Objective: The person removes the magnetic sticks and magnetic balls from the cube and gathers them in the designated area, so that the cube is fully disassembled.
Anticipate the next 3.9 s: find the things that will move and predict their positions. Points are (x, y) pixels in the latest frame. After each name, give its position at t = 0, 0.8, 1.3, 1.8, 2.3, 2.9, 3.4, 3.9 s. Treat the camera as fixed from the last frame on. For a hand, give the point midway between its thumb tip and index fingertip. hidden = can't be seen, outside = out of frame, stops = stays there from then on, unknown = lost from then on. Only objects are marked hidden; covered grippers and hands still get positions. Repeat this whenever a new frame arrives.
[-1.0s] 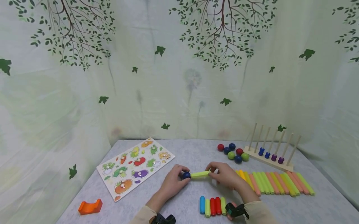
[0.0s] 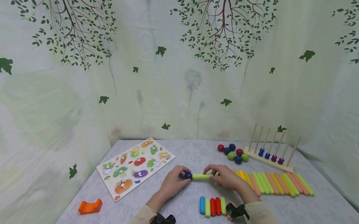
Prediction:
dark blue magnetic ball: (188, 177) (189, 176) (189, 176) (188, 176) (188, 176) (195, 171) (213, 165) (218, 158)
long lime green magnetic stick: (203, 177) (213, 175) (224, 180) (226, 183) stops
left hand: (186, 175) (185, 175) (185, 175) (185, 175) (185, 175) (192, 170) (209, 164) (213, 157)
right hand: (201, 176) (209, 172) (213, 173) (215, 177) (217, 186) stops

